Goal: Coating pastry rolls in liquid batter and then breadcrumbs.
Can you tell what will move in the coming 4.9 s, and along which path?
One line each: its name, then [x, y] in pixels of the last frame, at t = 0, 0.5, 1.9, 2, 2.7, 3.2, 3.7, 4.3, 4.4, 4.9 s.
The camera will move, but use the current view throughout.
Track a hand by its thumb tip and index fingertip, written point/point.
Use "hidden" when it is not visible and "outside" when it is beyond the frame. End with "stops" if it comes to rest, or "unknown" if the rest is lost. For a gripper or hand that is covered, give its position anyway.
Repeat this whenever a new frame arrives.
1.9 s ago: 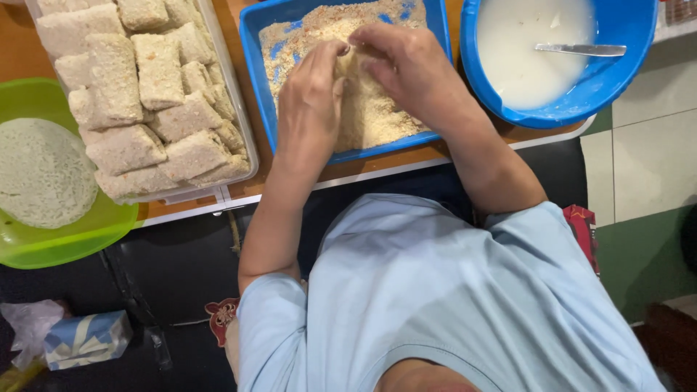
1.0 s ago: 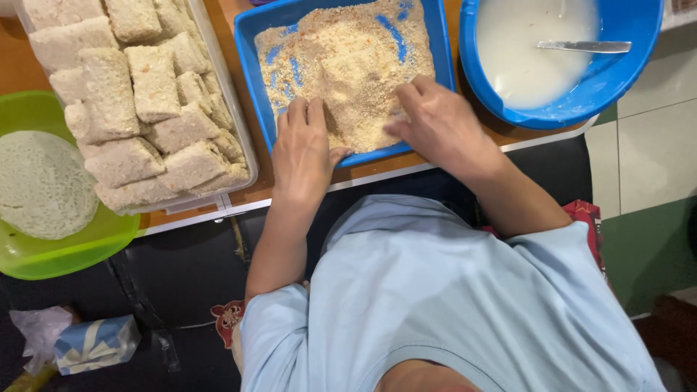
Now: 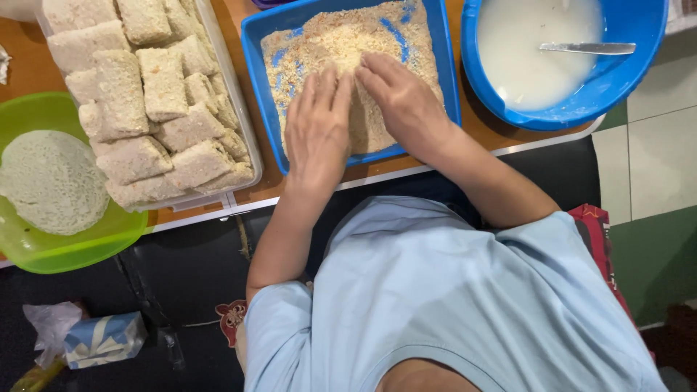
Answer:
breadcrumb-coated pastry roll: [352, 74] [354, 75] [354, 75] [354, 75] [352, 67] [355, 73] [345, 110] [350, 73] [352, 76] [358, 77]
left hand: [328, 114]/[342, 71] [352, 140]/[328, 99] [341, 138]/[321, 95] [344, 150]/[325, 108] [332, 104]/[343, 64] [345, 139]/[314, 87] [339, 115]/[334, 101] [342, 94]/[328, 49] [346, 101]/[329, 52] [349, 94]/[340, 62]
right hand: [379, 87]/[363, 65] [382, 128]/[380, 107] [383, 125]/[376, 108] [369, 143]/[363, 116] [380, 74]/[362, 61] [394, 107]/[395, 94] [355, 117]/[350, 104] [359, 93]/[354, 44] [358, 104]/[356, 52] [373, 87]/[366, 62]

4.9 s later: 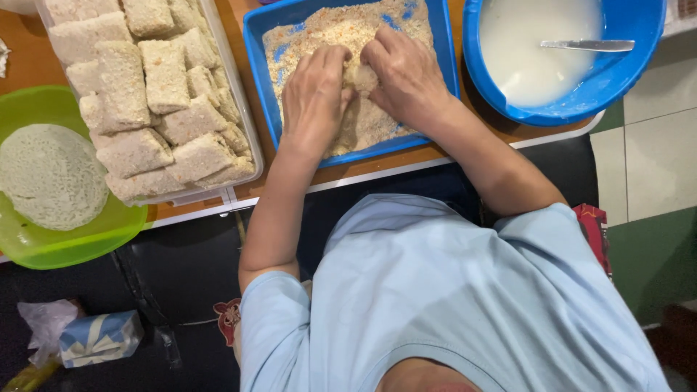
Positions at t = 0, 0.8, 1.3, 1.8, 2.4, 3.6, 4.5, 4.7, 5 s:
breadcrumb-coated pastry roll: [360, 76] [363, 72] [363, 82] [361, 78] [361, 78] [356, 108] [370, 87] [371, 89] [372, 96]
left hand: [351, 93]/[343, 60] [331, 101]/[325, 87] [347, 102]/[348, 73] [317, 71]/[311, 28] [342, 80]/[341, 53] [344, 126]/[332, 91] [360, 102]/[354, 76] [368, 107]/[359, 84] [361, 104]/[348, 79]
right hand: [375, 86]/[369, 60] [391, 85]/[394, 74] [375, 98]/[369, 69] [361, 56]/[367, 11] [383, 64]/[373, 49] [363, 132]/[359, 93] [374, 104]/[375, 76] [378, 94]/[380, 75] [379, 117]/[383, 85]

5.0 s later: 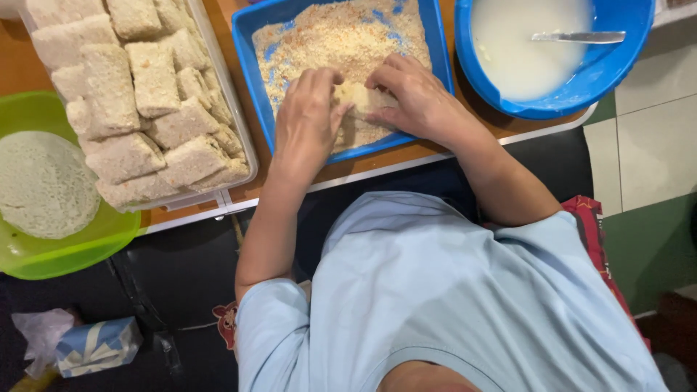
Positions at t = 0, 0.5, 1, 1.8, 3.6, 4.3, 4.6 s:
breadcrumb-coated pastry roll: [362, 98] [364, 115] [360, 74] [350, 82] hidden hidden hidden
left hand: [351, 107]/[337, 82] [360, 131]/[348, 102] [355, 97]/[345, 72] [339, 106]/[327, 71] [323, 99]/[316, 72] [333, 112]/[325, 87] [343, 123]/[339, 97]
right hand: [370, 119]/[372, 87] [374, 132]/[371, 101] [360, 99]/[364, 71] [364, 95]/[364, 71] unknown

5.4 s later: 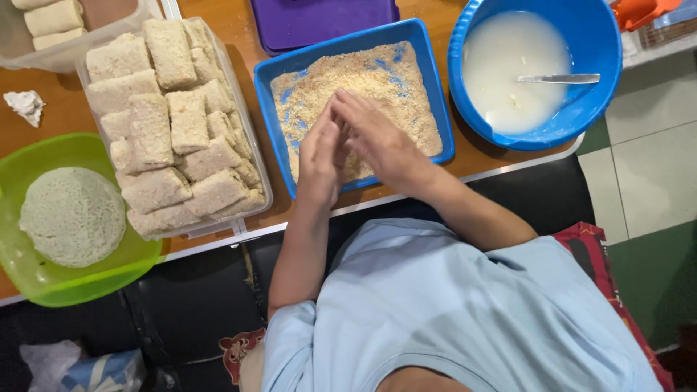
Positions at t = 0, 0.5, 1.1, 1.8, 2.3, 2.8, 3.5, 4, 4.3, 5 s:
left hand: [326, 121]/[336, 94] [313, 120]/[353, 88] [316, 114]/[351, 89] [356, 113]/[371, 102] [360, 112]/[359, 111] [351, 131]/[351, 78] [333, 117]/[346, 80] [364, 120]/[374, 106] [367, 121]/[370, 107] [356, 122]/[364, 104]
right hand: [351, 142]/[339, 99] [350, 169]/[348, 96] [359, 123]/[356, 110] [361, 113]/[351, 96] [363, 120]/[352, 109] [372, 123]/[355, 94] [341, 173]/[344, 105] [365, 113]/[362, 97] [367, 113]/[367, 101] [379, 113]/[375, 106]

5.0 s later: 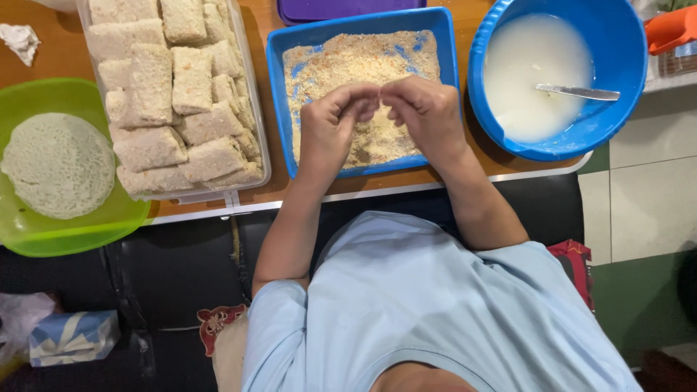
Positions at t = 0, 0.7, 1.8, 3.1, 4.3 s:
left hand: [362, 102]/[374, 85] [339, 88]/[351, 54] [380, 109]/[371, 98] [364, 100]/[362, 65] [364, 121]/[378, 92]
right hand: [387, 96]/[384, 88] [361, 115]/[370, 57] [387, 102]/[372, 88] [391, 104]/[380, 88] [421, 108]/[407, 92]

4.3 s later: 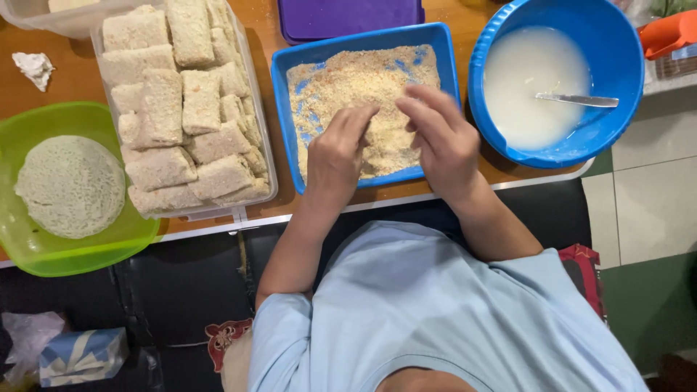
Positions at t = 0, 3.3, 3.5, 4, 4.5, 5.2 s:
smooth uncoated pastry roll: hidden hidden [429, 66] [485, 52] [514, 38] [523, 34]
left hand: [363, 131]/[376, 103] [390, 97]/[353, 35] [424, 84]/[409, 23] [477, 62]/[477, 29] [508, 44]/[504, 22] [519, 28]/[512, 17]

